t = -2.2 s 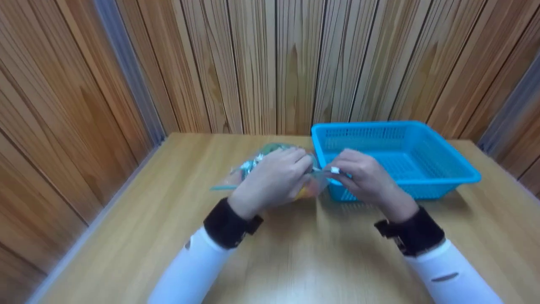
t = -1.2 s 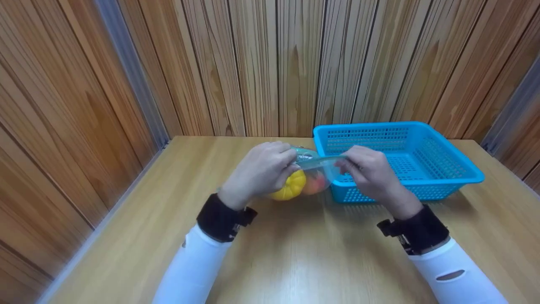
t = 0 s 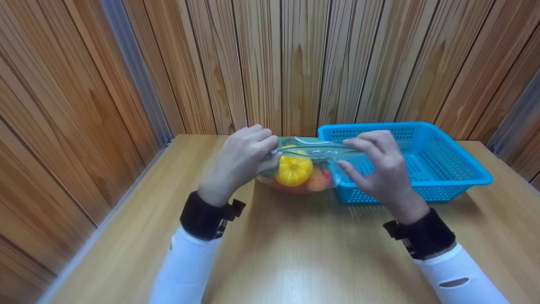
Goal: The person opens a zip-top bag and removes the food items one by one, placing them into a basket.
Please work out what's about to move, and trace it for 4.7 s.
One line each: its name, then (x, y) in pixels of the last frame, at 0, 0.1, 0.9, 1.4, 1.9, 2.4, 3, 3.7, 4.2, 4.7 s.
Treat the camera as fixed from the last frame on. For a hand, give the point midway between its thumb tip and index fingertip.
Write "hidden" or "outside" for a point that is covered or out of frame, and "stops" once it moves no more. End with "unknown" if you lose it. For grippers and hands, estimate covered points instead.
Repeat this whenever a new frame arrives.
clear zip-top bag with green print: hidden (301, 164) (303, 170) (300, 169) (305, 172) (305, 179) (302, 188) (303, 188) (298, 196) (307, 198)
yellow toy pumpkin: hidden (294, 170) (299, 183) (298, 184) (302, 190) (306, 200) (305, 210) (312, 210) (319, 194) (335, 165)
dark green toy avocado: hidden hidden hidden (270, 177) (278, 186) (286, 195) (285, 206) (285, 205) (283, 204) (316, 218)
long green toy pepper: hidden hidden hidden (300, 159) (300, 164) (305, 170) (302, 181) (302, 184) (305, 186) (308, 187)
red-yellow toy apple: hidden (319, 179) hidden hidden hidden hidden hidden hidden hidden (319, 203)

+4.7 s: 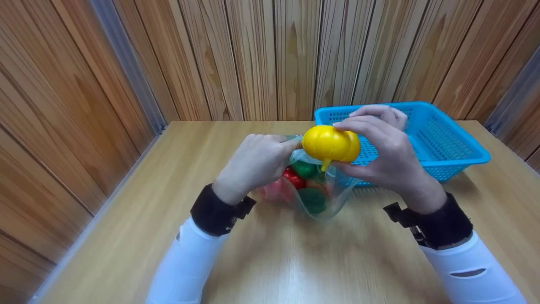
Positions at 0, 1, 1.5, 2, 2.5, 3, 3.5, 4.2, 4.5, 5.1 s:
yellow toy pumpkin: (331, 144) (360, 130) (352, 157) stops
dark green toy avocado: (311, 200) (311, 200) (311, 200) (311, 200) (311, 200) (312, 205) (315, 207) (326, 178) (342, 161) (355, 136)
left hand: (303, 150) (302, 154) (303, 155) (304, 155) (304, 153) (304, 157) (306, 158) stops
right hand: (339, 145) (362, 126) (358, 150) (355, 144) (324, 168) (313, 213) (313, 212) (316, 180) (328, 160) (349, 141)

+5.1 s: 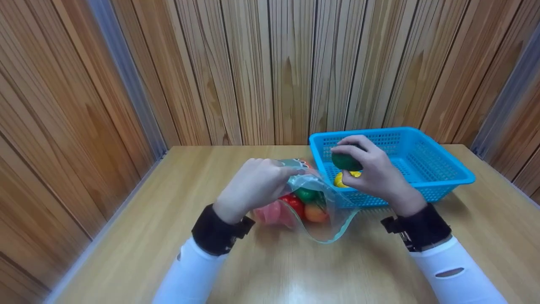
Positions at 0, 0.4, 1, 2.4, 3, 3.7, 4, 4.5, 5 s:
clear zip-top bag with green print: (304, 201) (305, 201) (305, 200) (305, 200) (305, 200) (297, 199) (294, 195) stops
dark green toy avocado: (347, 159) (354, 159) (357, 171) (354, 165) (339, 180) stops
right hand: (342, 163) (350, 160) (355, 170) (352, 166) (347, 161) (307, 202) (296, 211) (302, 208) (296, 213)

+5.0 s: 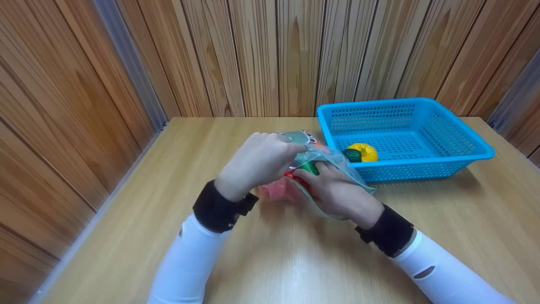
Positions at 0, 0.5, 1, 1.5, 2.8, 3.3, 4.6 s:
long green toy pepper: (310, 168) (310, 167) (309, 172) (317, 168) (354, 114) (362, 126) (344, 146)
left hand: (307, 157) (307, 158) (305, 157) (305, 153) (296, 154) (299, 156) (301, 157)
right hand: (302, 188) (308, 190) (307, 189) (316, 186) (351, 132) (357, 131) (350, 141)

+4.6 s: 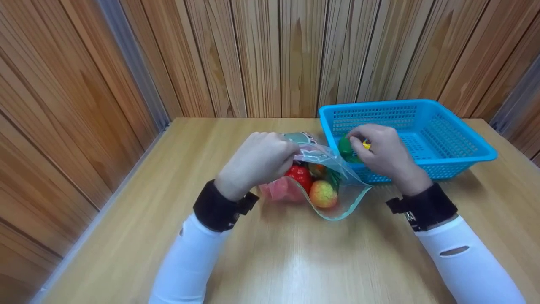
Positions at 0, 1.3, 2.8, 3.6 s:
red-yellow toy apple: (323, 193) (321, 196) (360, 137) (360, 133)
right hand: (351, 142) (320, 198) (356, 133) (356, 132)

